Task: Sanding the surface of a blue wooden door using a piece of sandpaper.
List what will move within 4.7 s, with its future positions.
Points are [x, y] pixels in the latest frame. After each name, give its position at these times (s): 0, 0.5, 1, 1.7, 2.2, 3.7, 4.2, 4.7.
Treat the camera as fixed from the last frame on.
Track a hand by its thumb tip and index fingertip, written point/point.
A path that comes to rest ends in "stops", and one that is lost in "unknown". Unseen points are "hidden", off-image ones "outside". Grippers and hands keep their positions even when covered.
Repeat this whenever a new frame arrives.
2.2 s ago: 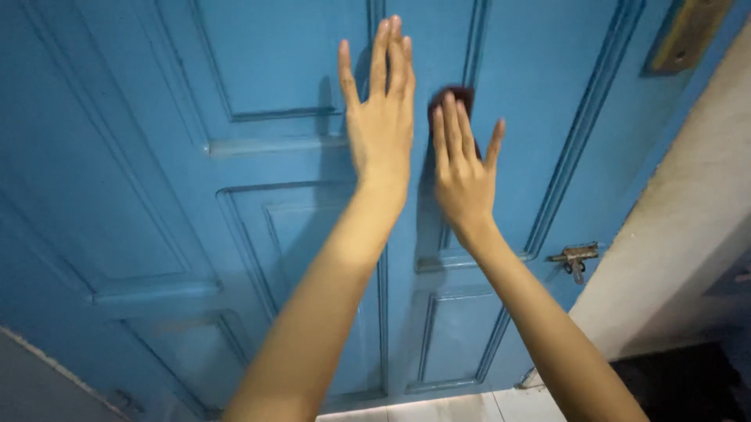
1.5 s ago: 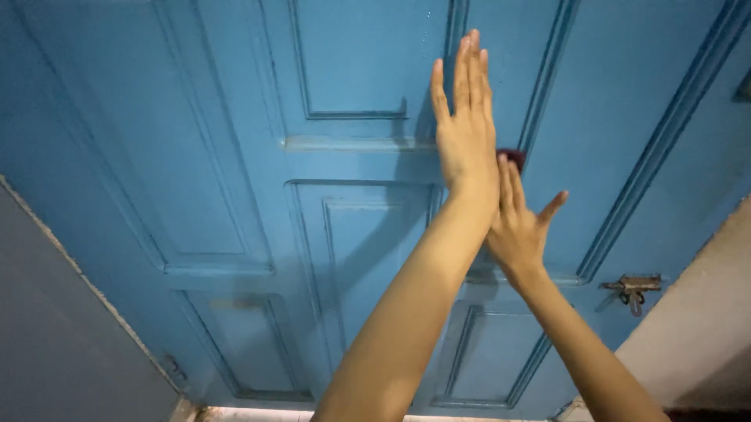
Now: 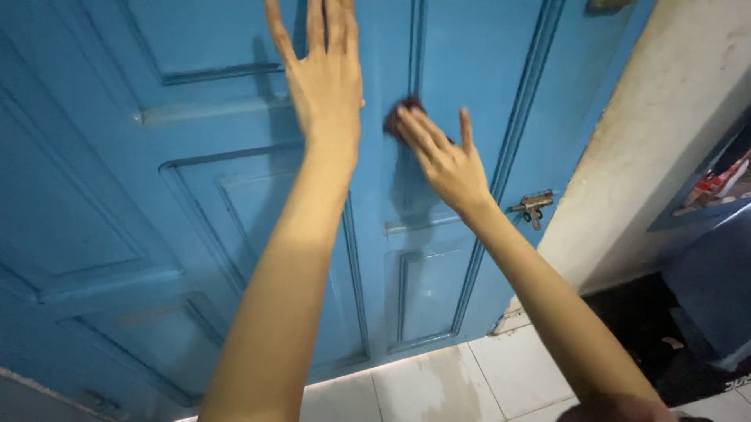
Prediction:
dark maroon sandpaper: [405, 121] [400, 170] [391, 200] [441, 175] [516, 100] [486, 220] [496, 212] [475, 207]
left hand: [348, 92]/outside [352, 101]/outside [361, 102]/outside [360, 94]/outside [358, 106]/outside [366, 98]/[342, 85] [370, 85]/[355, 68] unknown
right hand: [427, 151]/[398, 122] [414, 198]/[400, 170] [398, 227]/[391, 184] [459, 179]/[450, 165] [506, 132]/[520, 88] [487, 240]/[486, 214] [496, 238]/[498, 208] [473, 234]/[476, 199]

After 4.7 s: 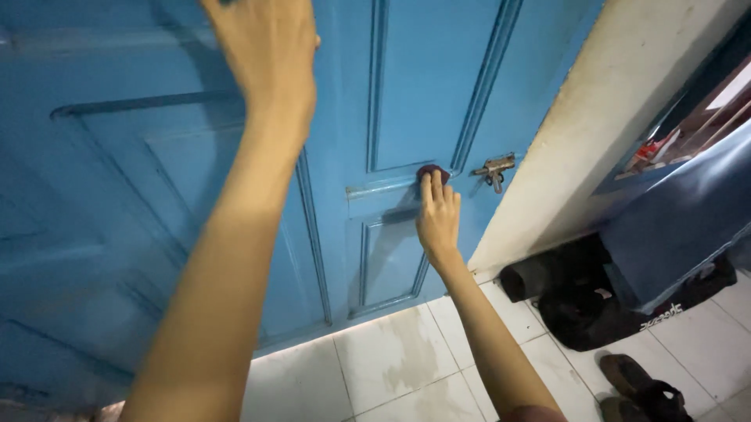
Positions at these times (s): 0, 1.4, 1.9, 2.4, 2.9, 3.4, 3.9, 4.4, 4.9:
dark maroon sandpaper: [432, 179] [356, 198] [348, 203] [369, 183] [354, 186] [395, 180] [409, 187] [421, 186] [446, 176]
right hand: [428, 208]/[433, 172] [371, 204]/[368, 177] [361, 197]/[354, 175] [368, 197]/[357, 177] [361, 197]/[354, 178] [399, 213]/[392, 179] [414, 201]/[409, 181] [421, 203]/[417, 182] [438, 198]/[439, 169]

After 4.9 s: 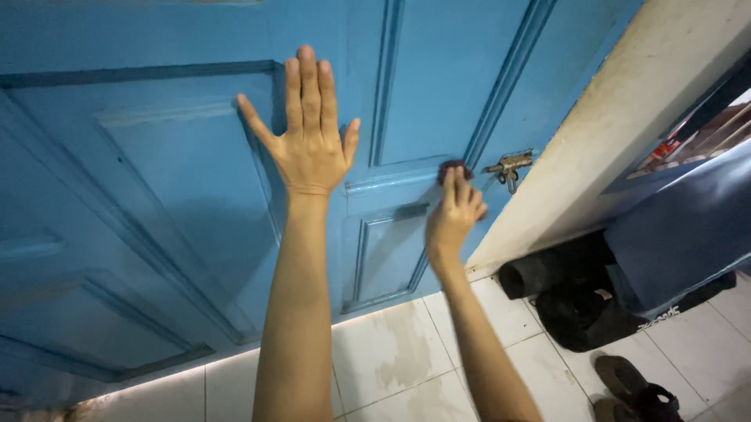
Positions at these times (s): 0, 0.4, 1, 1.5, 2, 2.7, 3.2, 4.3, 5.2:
dark maroon sandpaper: [454, 177] [459, 177] [454, 191] [448, 185] [456, 192] [454, 188] [446, 208] [476, 208] [455, 213]
right hand: [443, 200]/[447, 169] [454, 200]/[454, 169] [456, 202]/[451, 171] [458, 207]/[454, 180] [455, 209]/[458, 179] [465, 187]/[465, 166] [454, 190]/[444, 174] [491, 187]/[495, 182] [466, 194]/[469, 187]

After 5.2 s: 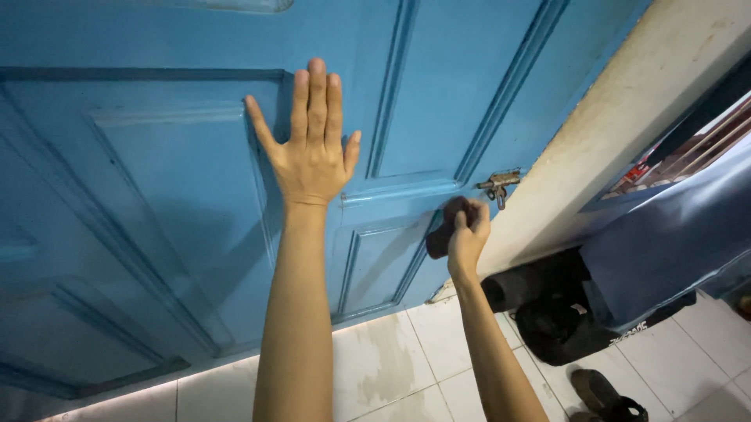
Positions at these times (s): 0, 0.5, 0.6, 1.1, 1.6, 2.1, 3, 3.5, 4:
dark maroon sandpaper: [448, 226] [472, 198] [470, 192] [461, 189] [458, 201] [467, 186] [468, 195] [450, 207] [463, 175]
right hand: [459, 209]/[461, 202] [465, 192]/[472, 187] [468, 188]/[472, 181] [458, 193]/[454, 186] [460, 202]/[451, 188] [473, 187]/[465, 176] [473, 181]/[468, 173] [457, 194]/[450, 177] [472, 175]/[465, 166]

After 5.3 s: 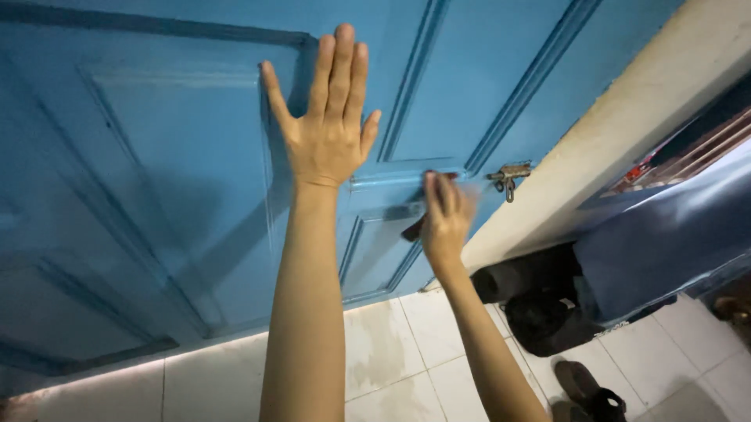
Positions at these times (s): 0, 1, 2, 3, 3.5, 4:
dark maroon sandpaper: [427, 209] [366, 227] [368, 198] [388, 231] [364, 222] [357, 199]
right hand: [437, 204]/[434, 178] [378, 223]/[376, 195] [366, 207]/[364, 191] [403, 192]/[395, 193] [362, 190]/[359, 186] [359, 198]/[358, 189]

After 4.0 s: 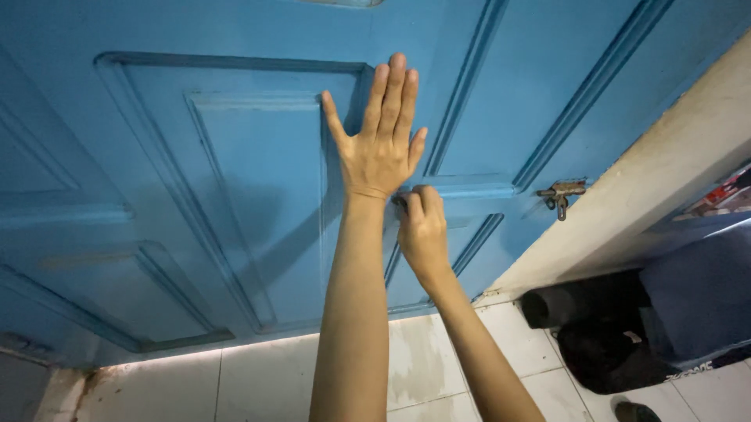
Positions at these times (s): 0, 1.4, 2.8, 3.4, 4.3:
dark maroon sandpaper: [401, 205] [396, 223] [409, 231] [395, 239] [404, 217]
right hand: [403, 205]/[403, 195] [408, 196]/[408, 189] [416, 210]/[407, 189] [414, 221]/[407, 196] [405, 231]/[409, 199]

